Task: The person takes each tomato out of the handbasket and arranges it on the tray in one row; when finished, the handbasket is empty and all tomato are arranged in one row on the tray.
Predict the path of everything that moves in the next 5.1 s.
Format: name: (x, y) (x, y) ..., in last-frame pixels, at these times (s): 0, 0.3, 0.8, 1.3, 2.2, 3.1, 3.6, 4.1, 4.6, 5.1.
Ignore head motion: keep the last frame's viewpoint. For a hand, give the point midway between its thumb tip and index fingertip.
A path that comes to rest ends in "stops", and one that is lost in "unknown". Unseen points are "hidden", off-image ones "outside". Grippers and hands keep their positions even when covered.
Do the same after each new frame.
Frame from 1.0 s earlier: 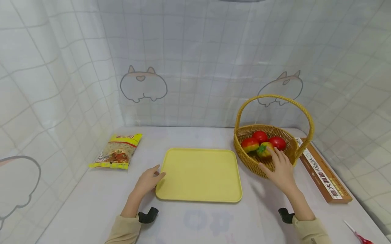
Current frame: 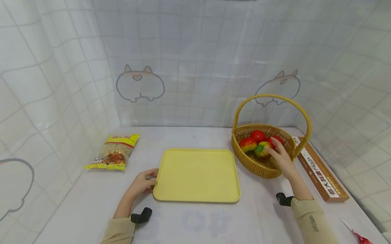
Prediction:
red and yellow tomato: (263, 150) (263, 150) (263, 150) (265, 147) (265, 143) (247, 140) (234, 143) (218, 149) (205, 153) (196, 156)
right hand: (266, 142) (267, 139) (261, 141) (260, 147) (261, 142) (242, 139) (228, 142) (211, 148) (198, 153) (188, 156)

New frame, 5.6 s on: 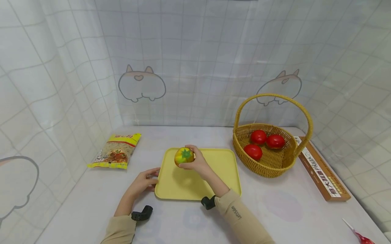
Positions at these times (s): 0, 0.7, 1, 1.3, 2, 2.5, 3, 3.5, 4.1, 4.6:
red and yellow tomato: (185, 157) (177, 161) (173, 168) (170, 169) (168, 171) stops
right hand: (177, 156) (168, 161) (164, 166) (161, 168) (162, 167) (165, 167) (173, 164) (183, 158) (196, 149) (205, 144)

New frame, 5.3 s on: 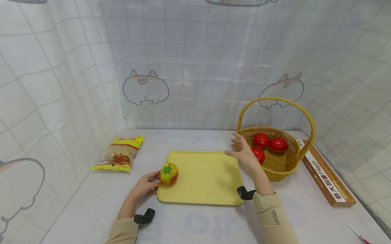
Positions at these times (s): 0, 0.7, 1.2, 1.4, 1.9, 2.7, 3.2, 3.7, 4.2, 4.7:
red and yellow tomato: (258, 156) (258, 156) (258, 156) (258, 156) (255, 155) (260, 149) (263, 149) (261, 143) (251, 142) (246, 145)
right hand: (224, 143) (246, 141) (256, 143) (258, 144) (253, 147) (256, 147) (261, 145) (255, 138) (245, 138) (247, 139)

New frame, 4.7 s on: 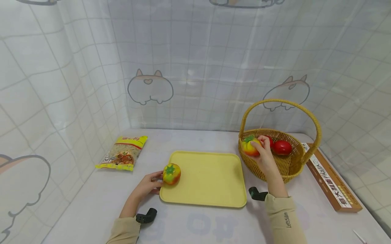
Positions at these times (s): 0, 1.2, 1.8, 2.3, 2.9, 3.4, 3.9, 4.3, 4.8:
red and yellow tomato: (250, 146) (240, 149) (222, 153) (208, 159) (196, 165) (192, 169) (190, 172) (189, 174) (188, 174)
right hand: (251, 141) (231, 146) (215, 153) (199, 158) (186, 164) (182, 167) (180, 171) stops

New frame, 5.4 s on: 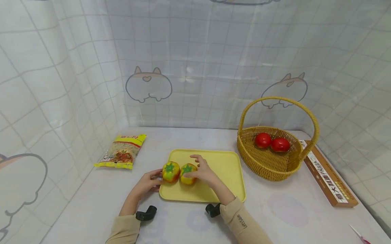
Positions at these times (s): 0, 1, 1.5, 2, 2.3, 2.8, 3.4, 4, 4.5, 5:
right hand: (182, 166) (201, 158) (214, 154) (227, 148) (234, 145) (245, 139) (253, 133) (257, 124) (258, 121) (257, 125)

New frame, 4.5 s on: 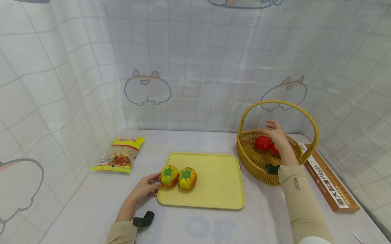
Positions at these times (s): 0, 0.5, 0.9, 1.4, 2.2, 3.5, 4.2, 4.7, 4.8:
red and yellow tomato: (263, 144) (263, 144) (263, 144) (262, 143) (261, 143) (260, 123) (258, 123) (255, 124) (254, 124)
right hand: (258, 124) (257, 128) (255, 131) (255, 133) (252, 141) (260, 118) (256, 120) (253, 122) (251, 123)

